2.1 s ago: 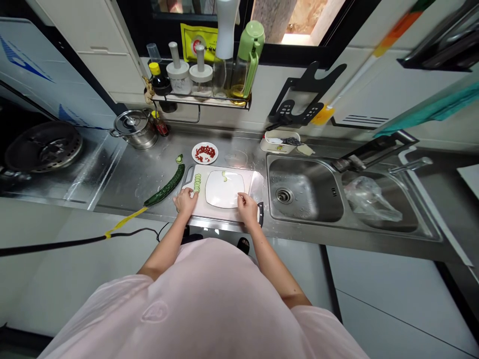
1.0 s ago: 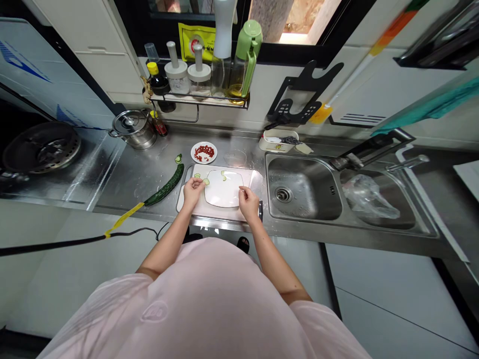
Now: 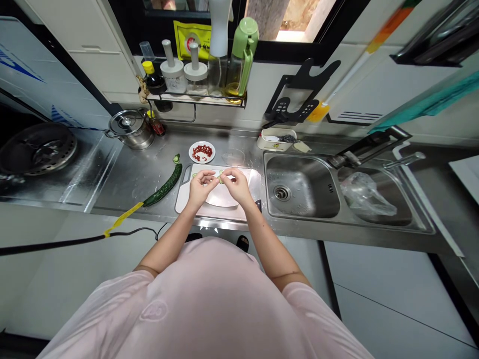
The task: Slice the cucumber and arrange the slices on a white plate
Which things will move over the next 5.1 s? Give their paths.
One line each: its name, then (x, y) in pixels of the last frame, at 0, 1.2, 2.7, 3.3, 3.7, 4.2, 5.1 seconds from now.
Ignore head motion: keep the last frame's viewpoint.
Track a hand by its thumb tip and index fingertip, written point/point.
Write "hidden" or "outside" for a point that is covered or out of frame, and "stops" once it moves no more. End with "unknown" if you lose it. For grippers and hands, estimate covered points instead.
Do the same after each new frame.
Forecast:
left hand: (219, 180)/(214, 173) (218, 179)/(216, 177) (223, 174)/(219, 172) (220, 178)/(217, 175) (218, 178)/(217, 175) (218, 177)/(217, 175) (219, 181)/(224, 177)

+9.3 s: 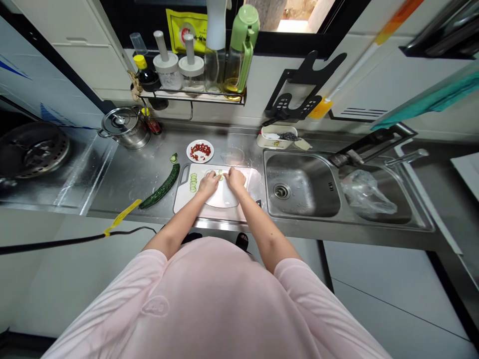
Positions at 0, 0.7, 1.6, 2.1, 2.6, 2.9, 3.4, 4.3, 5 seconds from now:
thin cucumber slice: hidden hidden hidden hidden (193, 190) (193, 190) (192, 190) (210, 180) (222, 179)
left hand: (217, 182)/(222, 178) (218, 181)/(221, 178) (207, 188)/(210, 185) (192, 193)/(194, 189) (191, 193)/(189, 188) (192, 192)/(189, 190) (192, 192)/(191, 191) (210, 182)/(205, 178) (222, 184)/(219, 177)
right hand: (225, 174)/(230, 173) (229, 172)/(231, 172) (231, 186)/(230, 186) (234, 197)/(233, 197) (231, 193)/(230, 191) (232, 196)/(231, 194) (233, 197)/(232, 196) (227, 188)/(227, 185) (225, 179)/(224, 181)

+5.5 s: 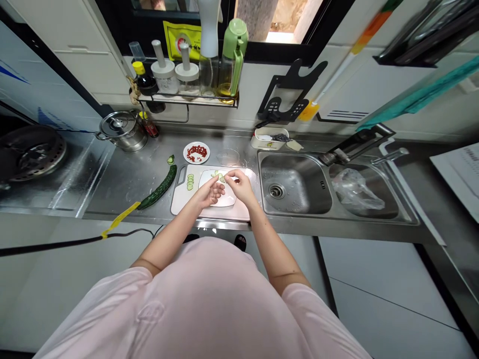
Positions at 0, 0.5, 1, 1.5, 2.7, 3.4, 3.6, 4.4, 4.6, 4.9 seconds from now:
thin cucumber slice: (222, 179) (224, 180) (225, 181) (227, 181) (231, 187) stops
left hand: (219, 175)/(222, 187) (223, 178)/(223, 180) (225, 180)/(222, 177) (227, 181)/(224, 174) (228, 187)/(229, 181) stops
right hand: (226, 176)/(226, 179) (227, 179)/(227, 181) (228, 180)/(228, 183) (229, 181)/(230, 184) (233, 187)/(234, 189) stops

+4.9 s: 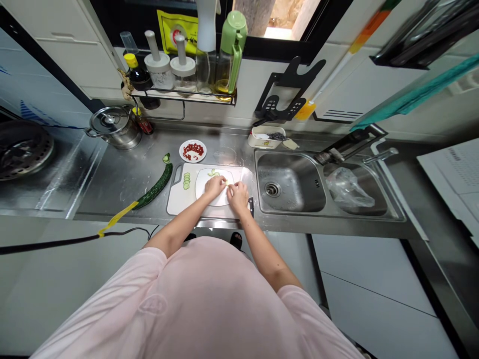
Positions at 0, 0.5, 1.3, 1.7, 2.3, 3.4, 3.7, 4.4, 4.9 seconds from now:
thin cucumber slice: hidden hidden hidden hidden hidden (185, 186) (185, 186) (185, 186) (195, 181)
left hand: (225, 184)/(226, 182) (225, 184)/(226, 182) (226, 185)/(226, 183) (226, 185)/(226, 183) (225, 184)/(226, 183) (209, 192)/(210, 190) (188, 189)/(187, 186) (186, 188)/(183, 187) (194, 181)/(192, 178)

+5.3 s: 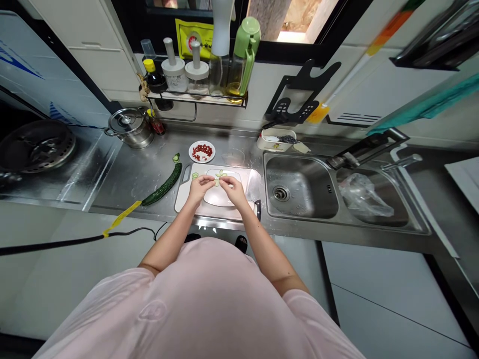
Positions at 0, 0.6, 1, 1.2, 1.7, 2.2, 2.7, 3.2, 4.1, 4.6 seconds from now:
thin cucumber slice: (217, 182) (221, 183) (221, 184) (221, 184) (220, 183) (221, 183) (221, 181) (222, 181) (232, 184) (234, 186)
left hand: (215, 182)/(214, 179) (215, 180)/(215, 185) (216, 178)/(223, 193) (219, 180)/(221, 190) (220, 183)/(219, 181) (222, 184)/(217, 179) (223, 183)/(219, 175) (223, 182)/(219, 175) (230, 185)/(228, 182) (231, 187)/(231, 184)
right hand: (221, 181)/(220, 180) (224, 180)/(224, 183) (225, 181)/(224, 182) (223, 182)/(222, 184) (223, 182)/(223, 185) (223, 183)/(224, 186) (224, 183)/(226, 185) (223, 182)/(225, 183) (235, 183)/(237, 184) (239, 185)/(238, 186)

